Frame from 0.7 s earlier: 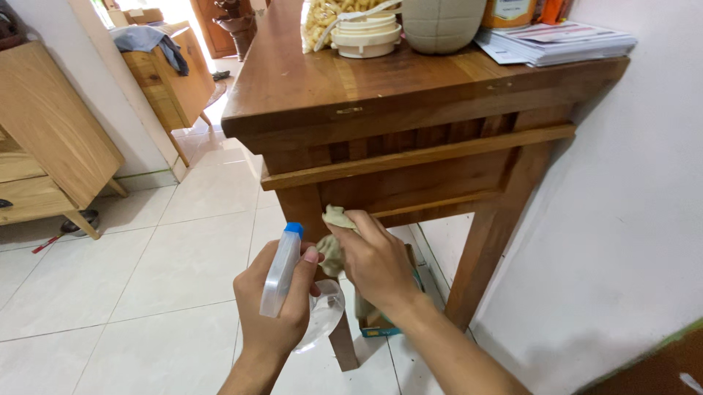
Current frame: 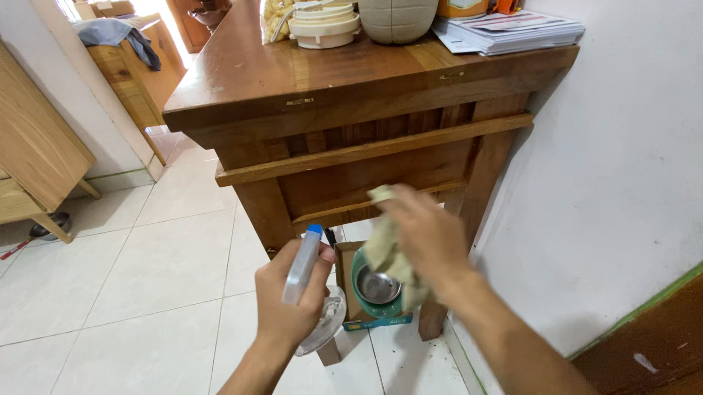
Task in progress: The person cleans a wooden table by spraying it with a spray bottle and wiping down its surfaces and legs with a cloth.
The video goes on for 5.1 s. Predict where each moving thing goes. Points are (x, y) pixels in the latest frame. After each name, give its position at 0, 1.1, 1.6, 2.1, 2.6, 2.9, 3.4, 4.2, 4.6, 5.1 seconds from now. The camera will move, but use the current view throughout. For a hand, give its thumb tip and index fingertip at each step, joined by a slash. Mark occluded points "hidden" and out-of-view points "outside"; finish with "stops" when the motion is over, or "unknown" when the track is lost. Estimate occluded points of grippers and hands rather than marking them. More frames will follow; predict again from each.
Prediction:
clear spray bottle with blue nozzle: (309, 283) (397, 293) (426, 284) (452, 250) (415, 253) (363, 264) (350, 271) (380, 267) (408, 271) (419, 266)
pale yellow-green cloth: (389, 247) (447, 215) (491, 230) (486, 211) (455, 210) (401, 221) (389, 227) (400, 210) (444, 218) (454, 212)
left hand: (327, 254)/(331, 257) (417, 270)/(414, 271) (447, 261)/(439, 267) (469, 231)/(460, 239) (431, 233)/(425, 235) (379, 239)/(377, 244) (368, 246)/(365, 248) (401, 245)/(398, 249) (430, 251)/(428, 253) (441, 247)/(435, 250)
right hand: (398, 230)/(381, 205) (479, 179)/(470, 164) (501, 212)/(550, 201) (497, 191)/(507, 176) (475, 187)/(484, 178) (424, 212)/(423, 193) (405, 208)/(404, 193) (433, 200)/(433, 180) (475, 188)/(478, 174) (469, 189)/(471, 172)

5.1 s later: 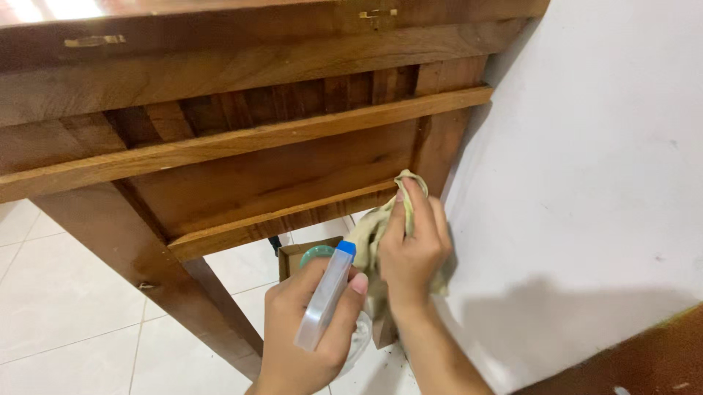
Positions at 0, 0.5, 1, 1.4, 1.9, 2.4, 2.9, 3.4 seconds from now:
clear spray bottle with blue nozzle: (330, 307) (247, 323) (113, 384) (92, 394) (142, 391) (305, 336) (390, 262) (413, 209)
pale yellow-green cloth: (381, 228) (285, 235) (127, 295) (151, 280) (228, 334) (383, 321) (435, 272) (463, 197)
left hand: (359, 281)/(353, 282) (276, 291)/(281, 292) (143, 345)/(154, 341) (120, 353)/(138, 348) (167, 349)/(179, 353) (335, 315)/(333, 312) (419, 237)/(409, 238) (441, 172)/(432, 174)
right hand: (399, 198)/(401, 177) (305, 219)/(308, 194) (159, 267)/(147, 244) (169, 273)/(155, 252) (231, 296)/(231, 280) (408, 275)/(414, 262) (458, 227)/(469, 215) (488, 152)/(501, 138)

